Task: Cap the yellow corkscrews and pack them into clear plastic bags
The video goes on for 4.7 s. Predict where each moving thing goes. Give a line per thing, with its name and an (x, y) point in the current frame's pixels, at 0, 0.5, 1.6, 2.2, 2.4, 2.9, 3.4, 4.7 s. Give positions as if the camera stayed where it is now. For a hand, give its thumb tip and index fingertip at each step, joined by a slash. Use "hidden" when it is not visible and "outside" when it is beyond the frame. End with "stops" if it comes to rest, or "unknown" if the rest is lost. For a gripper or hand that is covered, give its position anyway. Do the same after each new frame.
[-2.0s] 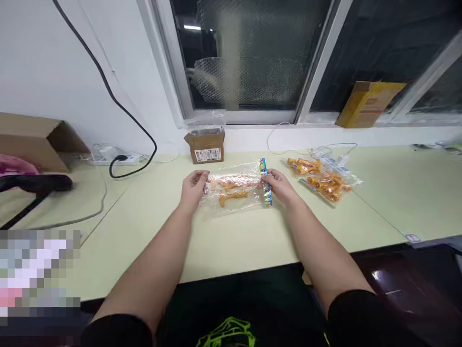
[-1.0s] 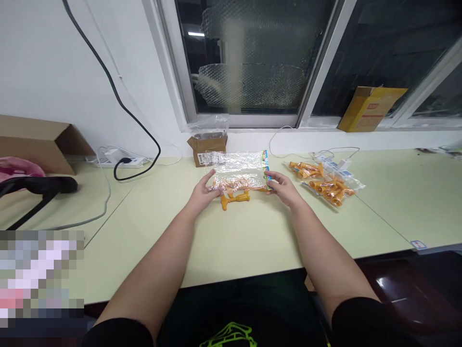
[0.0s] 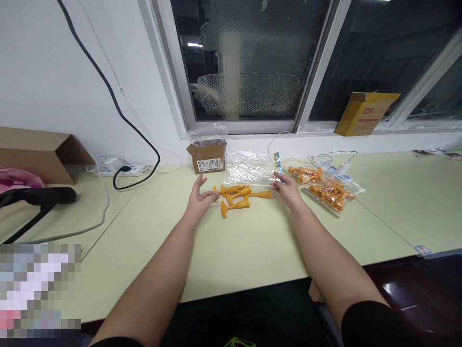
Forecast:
clear plastic bag with colorful header: (307, 174) (307, 174) (301, 171) (261, 175) (246, 189) (238, 185) (225, 165) hidden
left hand: (218, 193)/(203, 175) (214, 197)/(212, 187) (218, 200)/(220, 195) (226, 201)/(226, 188) (233, 202)/(219, 181) (221, 189)/(224, 188) (207, 183)/(221, 184) (218, 193)/(214, 192)
right hand: (273, 181)/(273, 173) (267, 174)/(267, 170) (288, 175)/(288, 172) (272, 188)/(262, 182) (261, 190)/(261, 180) (248, 174)/(253, 176) (233, 137)/(236, 144) unknown

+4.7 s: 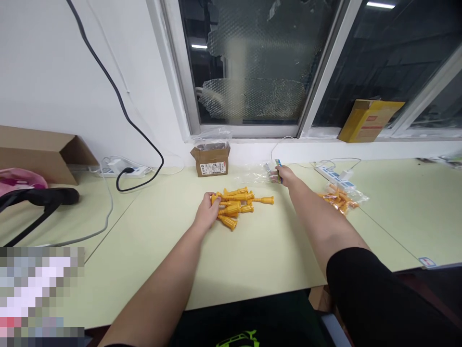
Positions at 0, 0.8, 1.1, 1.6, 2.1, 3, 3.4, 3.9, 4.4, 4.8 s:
clear plastic bag with colorful header: hidden (254, 161) (242, 200) (242, 213) (247, 204) (250, 198) (254, 198) (256, 214) (267, 160) (258, 162)
left hand: (221, 198)/(217, 197) (217, 195)/(213, 192) (218, 190)/(216, 185) (219, 193)/(217, 190) (225, 202)/(226, 194) (221, 201)/(223, 190) (223, 205)/(221, 188) (223, 206)/(224, 192) (206, 190)/(202, 182) (211, 195)/(207, 190)

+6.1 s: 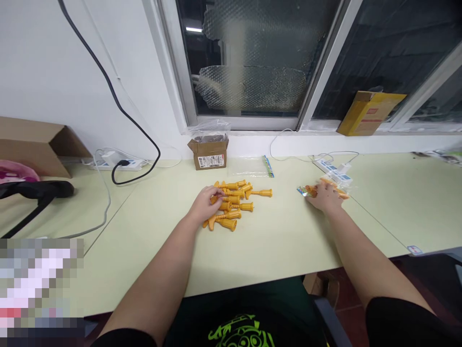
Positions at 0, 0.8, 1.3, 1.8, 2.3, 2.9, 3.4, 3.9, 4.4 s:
clear plastic bag with colorful header: (325, 192) (267, 188) (233, 186) (227, 181) (224, 177) (240, 158) (251, 141) (249, 153) (247, 162)
left hand: (221, 198)/(224, 197) (223, 192)/(220, 183) (219, 185)/(227, 181) (210, 183)/(220, 178) (204, 178)/(220, 177) unknown
right hand: (306, 194)/(316, 187) (281, 177)/(280, 176) (242, 171)/(244, 171) (233, 153)/(242, 149) (229, 149)/(237, 136) (256, 114)/(263, 119) (283, 135)/(285, 135) unknown

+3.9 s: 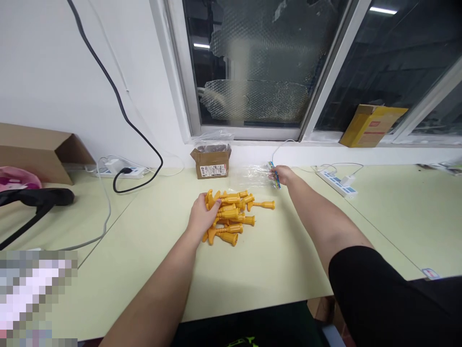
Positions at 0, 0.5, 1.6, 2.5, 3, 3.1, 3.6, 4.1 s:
clear plastic bag with colorful header: (252, 165) (251, 173) (253, 193) (244, 173) (240, 171) (241, 173) (243, 168) (253, 168)
left hand: (219, 199)/(212, 198) (218, 201)/(210, 200) (218, 201)/(219, 194) (217, 164)/(214, 169) (223, 179)/(199, 157) (222, 181)/(211, 163) (210, 175)/(217, 174) (203, 167)/(211, 165)

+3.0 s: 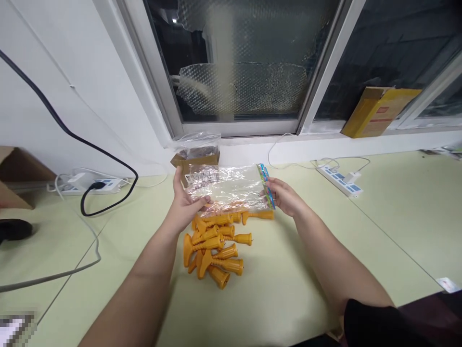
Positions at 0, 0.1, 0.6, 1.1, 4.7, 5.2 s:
clear plastic bag with colorful header: (230, 189) (231, 191) (233, 185) (247, 173) (249, 181) (249, 181)
left hand: (210, 196)/(179, 169) (210, 198)/(195, 175) (195, 191)/(203, 187) (181, 187)/(194, 181) unknown
right hand: (264, 185)/(264, 181) (261, 194)/(261, 180) (264, 191)/(261, 180) (267, 172)/(270, 175) (280, 225)/(280, 216) (274, 221)/(272, 215)

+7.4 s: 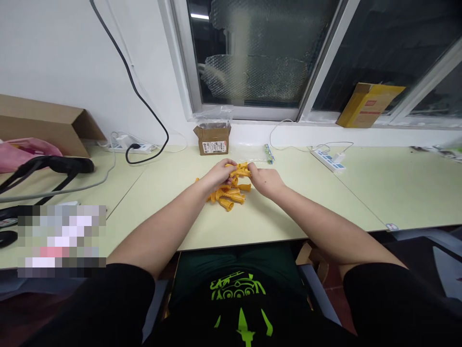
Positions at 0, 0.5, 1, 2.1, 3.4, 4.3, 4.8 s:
yellow T-handle corkscrew: (235, 170) (183, 166) (166, 178) stops
yellow corkscrew cap: (246, 171) (301, 170) (318, 178) (314, 176) stops
yellow capped corkscrew: hidden hidden (244, 172) (255, 160) (245, 170) (237, 176) (237, 173)
left hand: (239, 169)/(237, 166) (182, 164)/(178, 161) (166, 175)/(162, 178) (220, 172)/(220, 168) (227, 180)/(226, 167) (233, 178)/(229, 175) (228, 171)/(227, 170)
right hand: (251, 179)/(249, 173) (296, 170)/(298, 169) (310, 179)/(322, 177) (259, 164)/(260, 166) (251, 168)/(253, 170) (246, 169)/(249, 174) (246, 173)/(246, 171)

